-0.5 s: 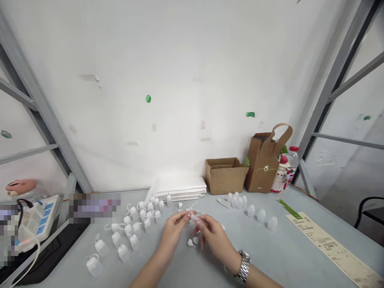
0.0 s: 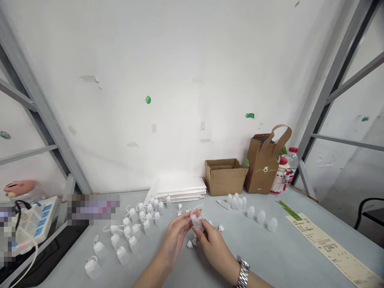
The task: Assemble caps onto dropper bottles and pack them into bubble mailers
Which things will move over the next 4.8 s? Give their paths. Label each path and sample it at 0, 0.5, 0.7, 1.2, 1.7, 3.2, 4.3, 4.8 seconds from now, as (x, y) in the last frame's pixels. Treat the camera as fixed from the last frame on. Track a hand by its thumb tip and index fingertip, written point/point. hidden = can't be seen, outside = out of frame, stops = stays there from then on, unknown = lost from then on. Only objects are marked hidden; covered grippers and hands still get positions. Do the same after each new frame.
translucent dropper bottle: (196, 222) (198, 224) (197, 225) (196, 226) (197, 225) (196, 223) (193, 225) (178, 214)
white plastic cap tether: (196, 208) (192, 208) (193, 208) (189, 208) (192, 207) (185, 209) (183, 209) (179, 201)
left hand: (191, 218)/(197, 211) (192, 217)/(199, 212) (192, 219)/(198, 214) (190, 222)/(199, 216) (193, 219)/(201, 215) (190, 213)/(199, 209) (192, 216)/(197, 209) (185, 211)/(183, 203)
right hand: (194, 225)/(193, 229) (202, 227)/(199, 231) (203, 228)/(199, 234) (194, 231)/(194, 236) (193, 229)/(197, 240) (199, 224)/(195, 232) (197, 222)/(194, 233) (222, 231)/(218, 224)

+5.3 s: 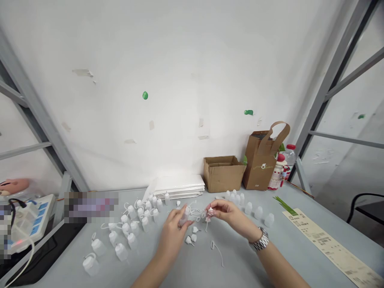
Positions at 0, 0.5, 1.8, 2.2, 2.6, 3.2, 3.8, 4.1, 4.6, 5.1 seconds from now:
translucent dropper bottle: (182, 218) (194, 223) (192, 221) (197, 226) (194, 224) (193, 223) (194, 222) (189, 216) (189, 216) (194, 221)
white pointed bottle cap: (211, 211) (198, 216) (199, 215) (203, 218) (202, 217) (201, 218) (199, 219) (194, 211) (193, 210) (197, 213)
white plastic cap tether: (192, 204) (198, 209) (196, 214) (197, 219) (197, 218) (198, 215) (200, 212) (201, 210) (200, 212) (204, 212)
left hand: (191, 220)/(190, 206) (199, 226)/(200, 215) (191, 222)/(193, 207) (198, 223)/(199, 210) (194, 225)/(195, 209) (194, 225)/(195, 209) (193, 226)/(197, 211) (190, 217)/(193, 208) (190, 214)/(191, 208) (194, 216)/(196, 213)
right hand: (209, 211)/(207, 213) (201, 212)/(200, 211) (201, 214)/(199, 212) (202, 218)/(201, 218) (200, 218)/(203, 219) (202, 218)/(200, 220) (200, 213)/(205, 226) (206, 207)/(202, 211) (203, 209)/(203, 216) (207, 204)/(209, 216)

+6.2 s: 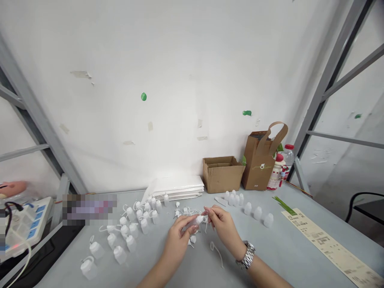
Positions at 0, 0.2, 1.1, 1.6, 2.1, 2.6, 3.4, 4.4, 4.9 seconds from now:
translucent dropper bottle: (193, 223) (193, 223) (193, 225) (193, 224) (194, 225) (192, 224) (211, 198) (130, 212) (131, 214)
white pointed bottle cap: (200, 219) (199, 219) (199, 221) (200, 220) (200, 222) (199, 220) (205, 197) hidden hidden
right hand: (207, 207)/(203, 219) (206, 207)/(203, 218) (204, 209)/(205, 224) (206, 207)/(205, 221) (204, 210)/(205, 225) (209, 204)/(207, 216) (209, 192)/(209, 196) (126, 207)/(132, 212) (127, 212)/(133, 216)

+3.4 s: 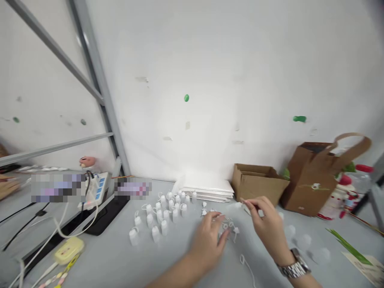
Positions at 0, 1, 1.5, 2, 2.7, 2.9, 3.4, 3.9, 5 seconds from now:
translucent dropper bottle: (247, 208) (165, 200) (165, 201) hidden hidden hidden hidden hidden hidden
translucent dropper bottle: (252, 213) (252, 213) (252, 213) (252, 213) (251, 211) (250, 211) (241, 217) (235, 216) (223, 221)
white plastic cap tether: hidden hidden hidden hidden hidden hidden (224, 223) (224, 220) (213, 209)
right hand: (245, 201)/(243, 204) (162, 194)/(166, 200) (162, 199)/(166, 203) (206, 193)/(205, 192) (254, 208)/(252, 212) (253, 213)/(247, 217) (245, 219)/(245, 223) (233, 216)/(232, 213) (223, 225)/(219, 220)

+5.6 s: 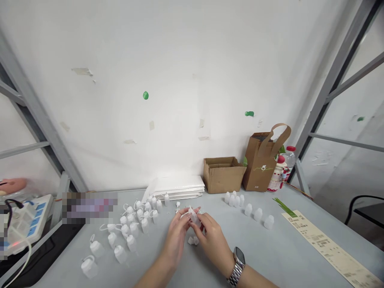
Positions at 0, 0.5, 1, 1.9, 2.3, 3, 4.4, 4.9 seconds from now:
translucent dropper bottle: (194, 217) (193, 220) (192, 219) (194, 222) (195, 225) (191, 220) (181, 215) (179, 213)
left hand: (189, 213)/(191, 209) (189, 215)/(190, 210) (187, 213)/(186, 208) (187, 216)/(188, 209) (189, 218)/(192, 210) (193, 215)/(189, 206) (183, 207)/(182, 204) (185, 211)/(180, 207)
right hand: (194, 223)/(191, 219) (193, 225)/(190, 224) (189, 223)/(191, 233) (195, 220)/(191, 228) (196, 222)/(192, 233) (188, 224)/(190, 224) (204, 209)/(200, 208) (211, 223)/(207, 218)

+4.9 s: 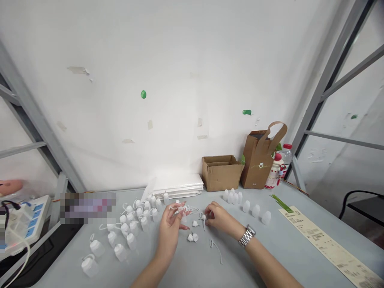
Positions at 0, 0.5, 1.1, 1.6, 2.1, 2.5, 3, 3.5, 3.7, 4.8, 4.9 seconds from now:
translucent dropper bottle: (178, 211) (181, 212) (182, 214) (189, 218) (196, 223) (195, 227) (198, 230) (198, 232) (198, 234) stops
white plastic cap tether: (190, 209) (193, 208) (182, 200) (195, 224) (205, 228) (207, 234) (210, 229) (213, 233) (210, 223) (208, 219) (208, 218)
white pointed bottle cap: (204, 217) (207, 212) (211, 210) (202, 205) (202, 218) (201, 221) (203, 222) (204, 223) (203, 225) stops
left hand: (184, 208)/(179, 205) (189, 215)/(190, 210) (187, 211)/(182, 201) (193, 219)/(198, 216) (200, 227)/(202, 210) (199, 228)/(183, 200) (201, 230)/(187, 201) (202, 228)/(197, 205) (202, 230)/(198, 207) (197, 229)/(199, 213) (198, 230)/(199, 213)
right hand: (210, 221)/(206, 216) (212, 214)/(209, 214) (213, 209)/(210, 217) (203, 206)/(201, 205) (201, 220)/(201, 218) (199, 223)/(201, 222) (203, 225)/(203, 223) (205, 224)/(205, 223) (205, 226)/(205, 227) (202, 225)/(201, 225) (200, 225)/(201, 226)

